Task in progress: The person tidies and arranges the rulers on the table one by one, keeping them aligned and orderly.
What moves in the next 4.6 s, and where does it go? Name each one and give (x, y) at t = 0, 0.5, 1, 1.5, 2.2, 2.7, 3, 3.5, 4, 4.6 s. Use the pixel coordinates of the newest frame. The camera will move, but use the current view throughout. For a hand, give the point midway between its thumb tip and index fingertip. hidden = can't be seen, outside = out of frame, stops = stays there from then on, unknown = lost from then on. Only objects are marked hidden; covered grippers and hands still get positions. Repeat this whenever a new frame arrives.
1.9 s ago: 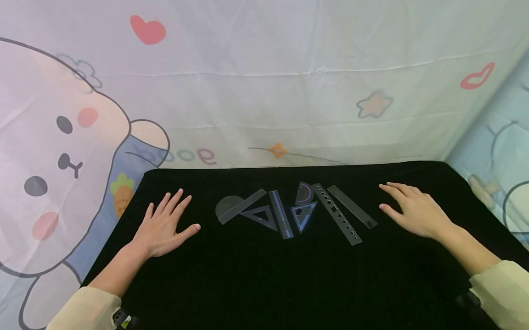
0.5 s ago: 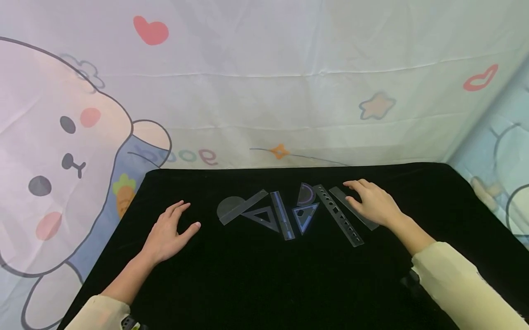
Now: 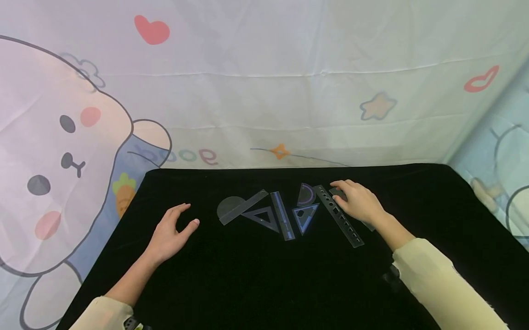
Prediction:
left hand: (196, 210) (196, 208) (202, 210) (209, 213) (217, 214) (218, 213) (217, 212) (215, 210) (213, 209) (210, 209)
right hand: (327, 189) (313, 191) (300, 190) (286, 190) (269, 191) (264, 185) (261, 182) (262, 177) (265, 177) (266, 175)

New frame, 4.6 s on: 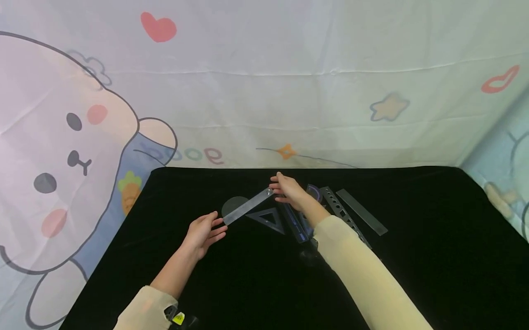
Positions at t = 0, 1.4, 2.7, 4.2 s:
clear plastic ruler: (248, 206) (242, 209) (236, 228) (213, 261)
left hand: (215, 209) (224, 221) (229, 242) (214, 253)
right hand: (272, 176) (265, 176) (245, 195) (223, 223)

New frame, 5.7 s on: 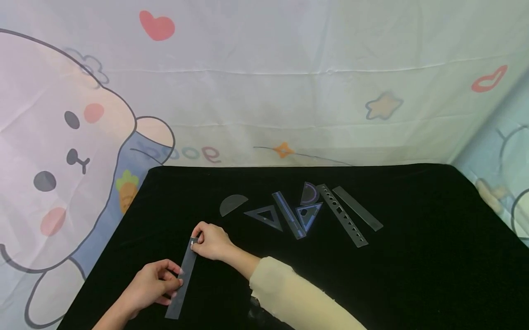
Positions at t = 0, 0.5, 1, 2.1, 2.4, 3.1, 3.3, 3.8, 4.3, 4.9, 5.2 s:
clear plastic ruler: (184, 277) (180, 276) (176, 276) (173, 281) (173, 280) (172, 284) (180, 279) stops
left hand: (185, 271) (180, 272) (177, 274) (175, 275) (175, 275) (173, 270) (175, 266) (183, 257) (202, 249) (226, 240) (235, 234)
right hand: (196, 238) (191, 238) (189, 241) (189, 244) (189, 244) (191, 243) (193, 243) (203, 241) (213, 240) (234, 231) (244, 228)

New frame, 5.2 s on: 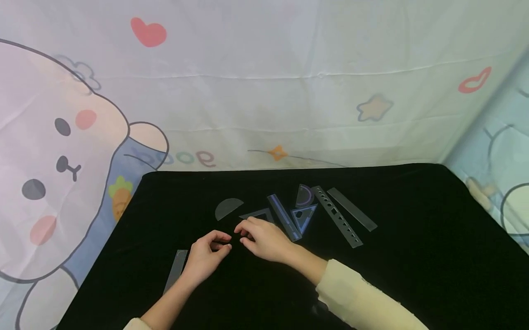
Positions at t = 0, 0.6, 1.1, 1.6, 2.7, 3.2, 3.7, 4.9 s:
left hand: (230, 237) (244, 220) (252, 211) (264, 206) (274, 203) stops
right hand: (239, 232) (259, 223) (273, 211) (280, 205) (283, 204) (285, 204) (286, 203) (282, 205)

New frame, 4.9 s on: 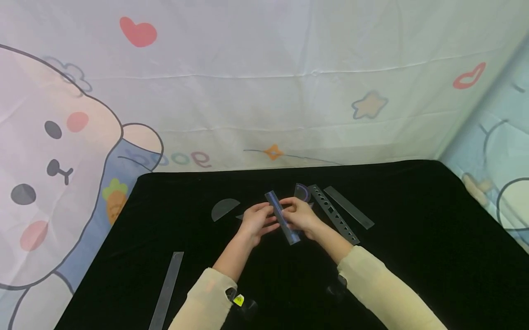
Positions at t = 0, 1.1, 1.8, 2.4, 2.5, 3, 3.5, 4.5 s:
blue-striped clear ruler: (283, 217) (272, 233) (262, 245) (254, 250) (253, 249) (245, 249) (240, 255) (222, 273)
left hand: (269, 203) (259, 203) (258, 209) (251, 215) (247, 217) (238, 237) (236, 250) (221, 266)
right hand: (278, 204) (268, 219) (262, 221) (256, 225) (254, 225) (249, 225) (243, 229) (231, 232)

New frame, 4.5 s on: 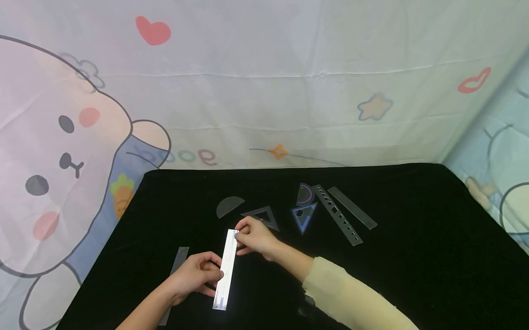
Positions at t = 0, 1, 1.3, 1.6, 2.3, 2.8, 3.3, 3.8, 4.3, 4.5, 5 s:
blue-striped clear ruler: (226, 269) (205, 278) (201, 281) (199, 281) (192, 284) stops
left hand: (225, 262) (205, 269) (201, 272) (199, 274) (193, 277) (189, 277) (190, 276) (190, 276) (190, 275) (189, 272) (193, 262)
right hand: (235, 229) (218, 237) (215, 239) (213, 240) (208, 241) stops

